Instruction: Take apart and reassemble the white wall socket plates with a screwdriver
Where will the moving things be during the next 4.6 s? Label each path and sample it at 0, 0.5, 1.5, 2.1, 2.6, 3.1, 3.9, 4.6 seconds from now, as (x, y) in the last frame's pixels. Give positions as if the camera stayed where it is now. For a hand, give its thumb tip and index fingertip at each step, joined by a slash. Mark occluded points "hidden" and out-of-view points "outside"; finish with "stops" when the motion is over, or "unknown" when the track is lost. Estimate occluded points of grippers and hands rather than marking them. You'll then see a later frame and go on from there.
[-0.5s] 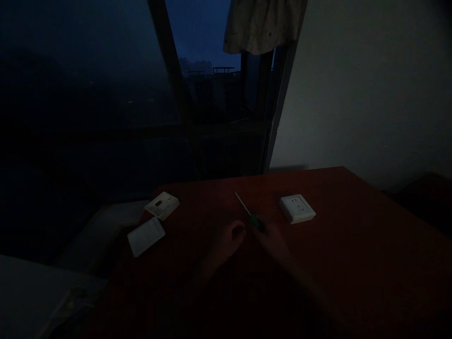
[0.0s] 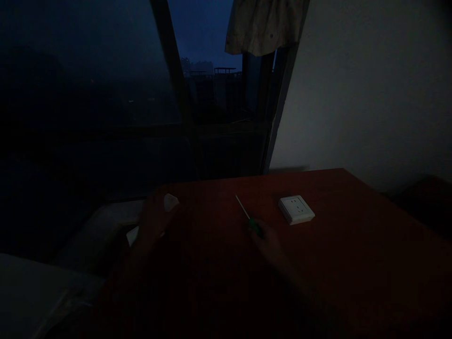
white open mounting box: (168, 202) (192, 213) (240, 235) (241, 238) (242, 238) (240, 239) (244, 238) (244, 238)
white switch plate frame: (138, 235) (138, 235) (138, 235) (138, 235) (138, 235) (138, 235) (172, 236) (202, 237)
right hand: (251, 230)/(248, 225) (251, 230)/(248, 223) (253, 233)/(249, 223) (256, 234)/(251, 222) (257, 234)/(252, 222) (257, 230)/(253, 222) (255, 230)/(252, 223) (259, 230)/(256, 219)

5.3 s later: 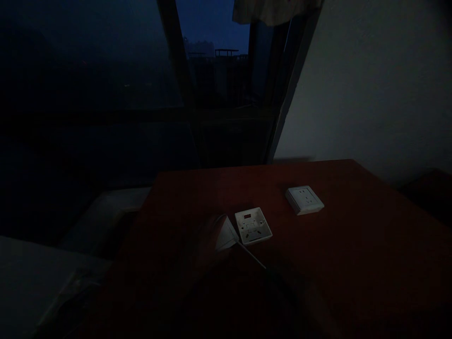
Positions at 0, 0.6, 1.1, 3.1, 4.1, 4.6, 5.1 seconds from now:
right hand: (275, 287)/(266, 265) (273, 291)/(263, 267) (274, 292)/(263, 268) (270, 288)/(261, 269) (268, 281)/(259, 271) (270, 285)/(263, 272) (267, 281)/(258, 275)

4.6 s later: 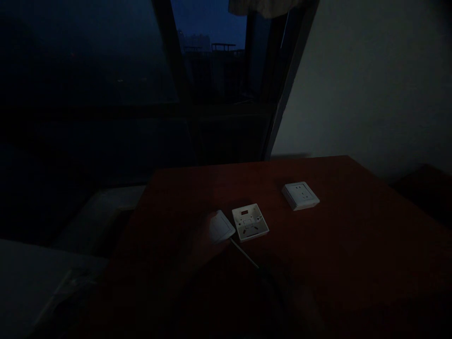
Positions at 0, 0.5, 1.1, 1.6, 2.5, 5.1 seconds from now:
white switch plate frame: (221, 227) (221, 227) (221, 226) (221, 228) (212, 207) (213, 204)
white switch rocker: hidden hidden hidden hidden (227, 233) (231, 242)

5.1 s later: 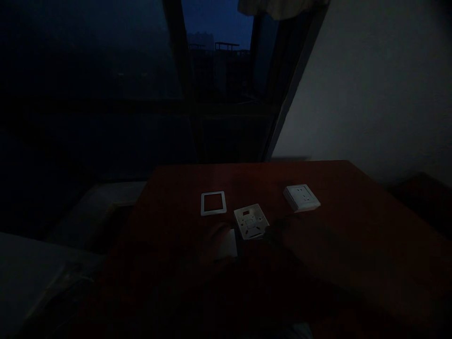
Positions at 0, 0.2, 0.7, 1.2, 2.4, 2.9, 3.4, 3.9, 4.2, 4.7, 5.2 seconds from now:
green-handled screwdriver: hidden (273, 235) (277, 254) (275, 261) hidden (266, 244) (267, 256) (271, 268) (275, 251) (281, 232) (266, 215)
white switch rocker: (231, 242) (231, 243) (231, 243) (212, 203) (213, 208) stops
white switch rocker: (221, 244) (221, 244) (220, 246) (216, 247) (219, 248) (218, 247) (216, 238) (214, 200) (218, 198) stops
left hand: (232, 259)/(233, 228) (231, 259)/(232, 229) (230, 259)/(231, 227) (211, 212)/(215, 195) (217, 262)/(223, 231) (219, 262)/(224, 230) (218, 247)/(216, 222) (220, 205)/(211, 196) (199, 219)/(193, 205) (211, 264)/(211, 232) (221, 258)/(221, 224)

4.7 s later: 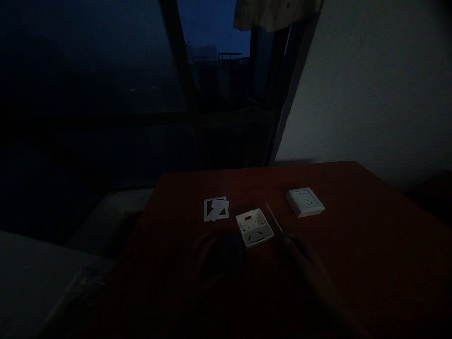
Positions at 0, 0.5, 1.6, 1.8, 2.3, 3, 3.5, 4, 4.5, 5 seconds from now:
green-handled screwdriver: (285, 237) (270, 220) (270, 221) (270, 221) (269, 221) (271, 220) stops
dark switch base: (226, 253) (225, 249) (253, 231) stops
left hand: (216, 270)/(215, 238) (225, 264)/(225, 230) (255, 246)/(255, 217) (254, 246)/(255, 218) (254, 247)/(255, 218) (254, 245)/(255, 219) (209, 232)/(211, 226) (187, 240)/(187, 236) (219, 233)/(223, 233) (257, 220)/(264, 219)
right hand: (286, 238)/(281, 238) (267, 224)/(263, 220) (267, 228)/(263, 228) (267, 228)/(263, 227) (266, 228)/(262, 228) (266, 226)/(264, 227) stops

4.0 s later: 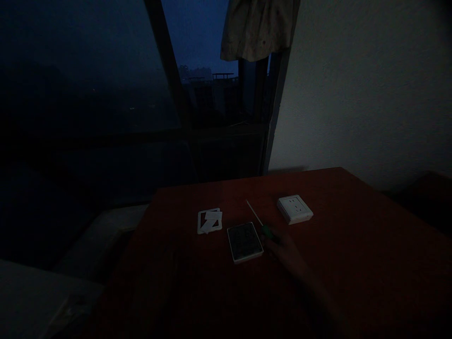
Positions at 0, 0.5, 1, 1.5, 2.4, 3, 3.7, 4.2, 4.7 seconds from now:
green-handled screwdriver: (266, 230) (266, 229) (265, 227) (265, 228) (266, 229) (282, 207) (273, 216) (271, 218) (265, 219)
left hand: (182, 256)/(182, 252) (213, 246)/(217, 247) (251, 231)/(258, 230) (251, 234)/(258, 232) (244, 239)/(247, 225) (248, 264)/(242, 226) stops
right hand: (261, 236)/(260, 240) (262, 235)/(261, 240) (262, 235)/(261, 239) (262, 235)/(260, 238) (262, 234)/(261, 237) (294, 212)/(289, 202) (274, 203)/(276, 201) (272, 207)/(274, 203) (268, 210)/(265, 206)

